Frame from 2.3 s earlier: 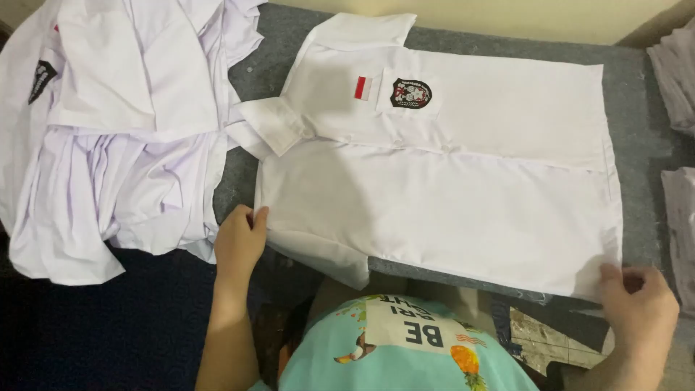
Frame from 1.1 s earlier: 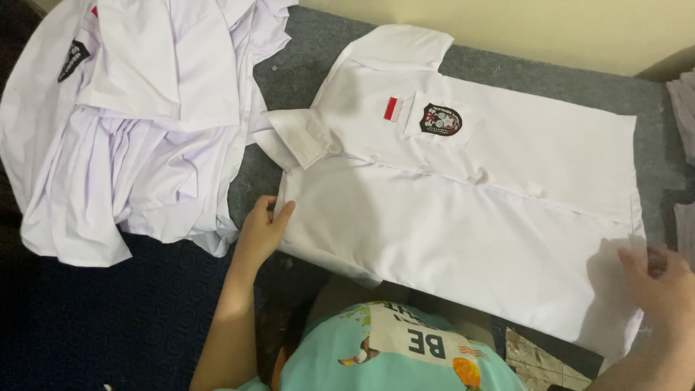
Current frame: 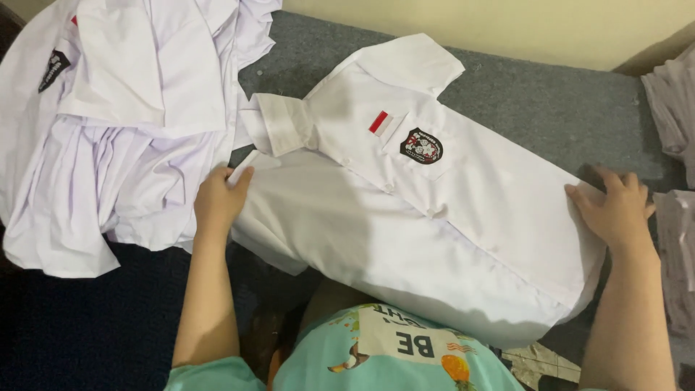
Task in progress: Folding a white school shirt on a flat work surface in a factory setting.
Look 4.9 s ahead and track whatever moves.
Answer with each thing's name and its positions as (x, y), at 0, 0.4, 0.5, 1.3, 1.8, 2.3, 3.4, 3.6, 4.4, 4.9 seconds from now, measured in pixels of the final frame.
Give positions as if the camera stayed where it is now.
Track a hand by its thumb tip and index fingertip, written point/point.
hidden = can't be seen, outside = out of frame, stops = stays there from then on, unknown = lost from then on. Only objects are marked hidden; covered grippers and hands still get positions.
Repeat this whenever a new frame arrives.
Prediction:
white short-sleeved school shirt with badge: (410, 201) (423, 204) (430, 205) (432, 201) (412, 229) (413, 225) (436, 200) (439, 200) (436, 204) (434, 214)
left hand: (249, 169)/(237, 181) (287, 119)/(282, 125) (306, 88)/(305, 90) (342, 216)/(327, 233) (267, 223)/(270, 234) (258, 165)/(247, 155) (341, 79)/(328, 43) (335, 171)/(300, 194) (318, 256)/(302, 247) (367, 155)/(358, 161)
right hand: (569, 189)/(595, 169) (622, 243)/(632, 252) (614, 282)/(620, 305) (535, 213)/(541, 217) (563, 259)/(556, 264) (605, 197)/(611, 208) (617, 122)/(661, 104) (582, 207)/(588, 236) (554, 298)/(550, 305) (517, 200)/(528, 199)

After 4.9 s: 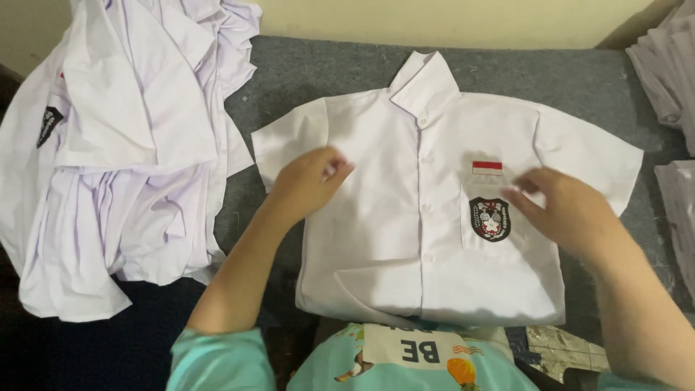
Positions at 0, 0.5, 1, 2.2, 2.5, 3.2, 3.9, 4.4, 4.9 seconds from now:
white short-sleeved school shirt with badge: (426, 215) (423, 205) (422, 205) (425, 207) (424, 206) (424, 207) (423, 202) stops
left hand: (349, 166)/(343, 173) (384, 85)/(385, 82) (399, 82)/(395, 81) (405, 76)/(398, 75) (406, 75)/(400, 78) (392, 66)/(396, 72) (411, 74)/(415, 65) (423, 74)/(420, 56) (423, 70)/(420, 57)
right hand: (504, 192)/(517, 189) (397, 117)/(391, 93) (415, 104)/(414, 109) (434, 92)/(439, 89) (421, 92)/(426, 85) (406, 127)/(404, 113) (445, 73)/(445, 61) (451, 75)/(446, 63) (432, 94)/(430, 78)

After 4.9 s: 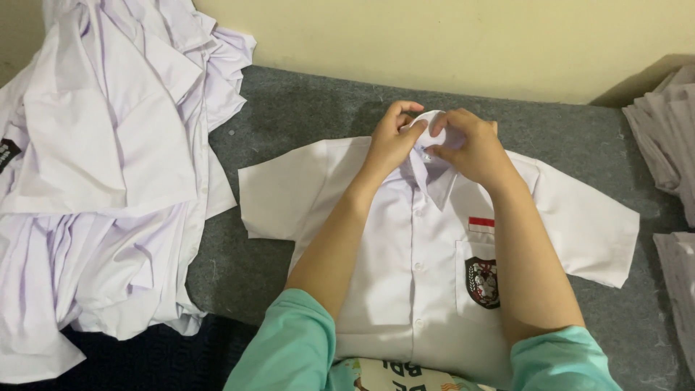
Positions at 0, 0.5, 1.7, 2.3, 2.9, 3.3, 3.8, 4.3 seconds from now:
left hand: (425, 125)/(421, 111) (410, 134)/(410, 127) (399, 108)/(400, 115) (413, 109)/(411, 113) (402, 114)/(405, 122) (392, 113)/(393, 121) (402, 139)/(403, 117) (379, 115)/(386, 108)
right hand: (434, 152)/(433, 137) (438, 151)/(438, 136) (413, 164)/(402, 151) (437, 137)/(471, 126) (465, 140)/(452, 139) (459, 138)/(453, 154) (468, 119)/(452, 126) (456, 133)/(445, 141)

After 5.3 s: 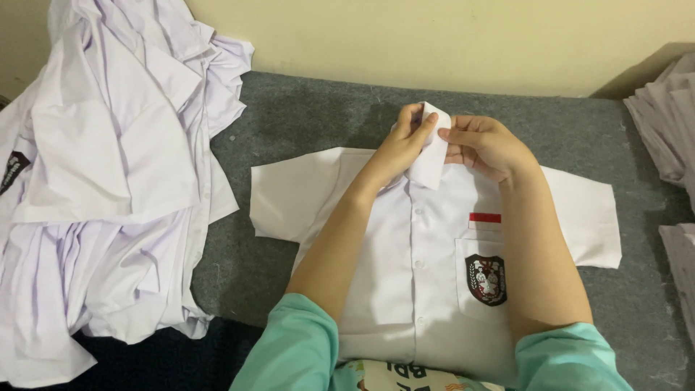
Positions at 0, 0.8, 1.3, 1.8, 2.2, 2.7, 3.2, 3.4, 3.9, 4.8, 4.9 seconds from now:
left hand: (438, 117)/(428, 111) (384, 154)/(380, 149) (370, 122)/(367, 117) (412, 126)/(391, 104) (414, 136)/(418, 114) (404, 131)/(402, 122) (421, 123)/(410, 124) (409, 125)/(403, 143) (428, 142)/(420, 153) (421, 147)/(414, 143) (417, 141)/(413, 139)
right hand: (440, 131)/(431, 136) (463, 155)/(464, 159) (474, 137)/(495, 156) (434, 131)/(450, 112) (430, 135)/(433, 122) (437, 127)/(434, 119) (436, 121)/(435, 122) (425, 138)/(437, 136) (415, 175)/(422, 180) (411, 191)/(422, 196) (411, 191)/(420, 196)

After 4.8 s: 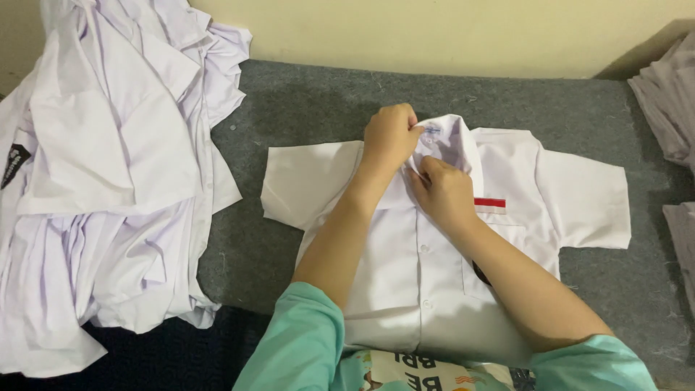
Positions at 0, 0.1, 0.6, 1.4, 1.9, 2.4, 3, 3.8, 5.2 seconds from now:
left hand: (422, 132)/(415, 128) (417, 126)/(413, 124) (420, 143)/(405, 147) (442, 140)/(449, 124) (435, 137)/(433, 126) (449, 150)/(451, 139) (448, 140)/(457, 129) (457, 140)/(433, 153) (378, 164)/(369, 148)
right hand: (413, 176)/(424, 181) (413, 176)/(422, 181) (415, 170)/(424, 176) (449, 153)/(473, 145) (481, 144)/(482, 144) (466, 143)/(475, 145) (466, 156)/(480, 154) (473, 143)/(478, 149) (490, 136)/(499, 130)

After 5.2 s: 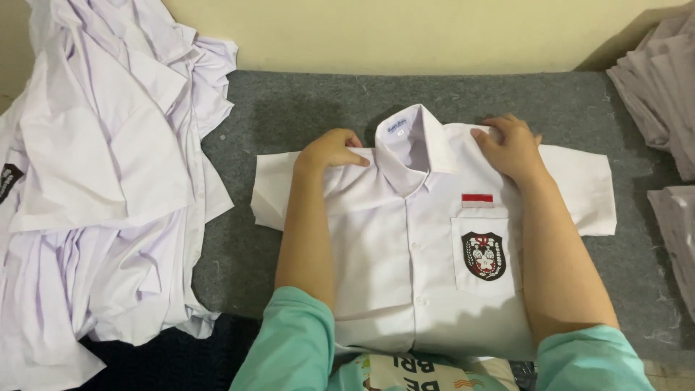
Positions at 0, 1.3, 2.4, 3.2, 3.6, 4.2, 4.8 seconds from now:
left hand: (366, 166)/(357, 151) (404, 118)/(386, 105) (386, 92)/(389, 95) (399, 94)/(398, 92) (385, 90)/(379, 110) (370, 101)/(354, 125) (263, 145)/(233, 158)
right hand: (473, 133)/(482, 126) (436, 111)/(437, 104) (439, 90)/(434, 98) (432, 92)/(433, 90) (444, 91)/(445, 113) (460, 92)/(475, 114) (581, 149)/(594, 154)

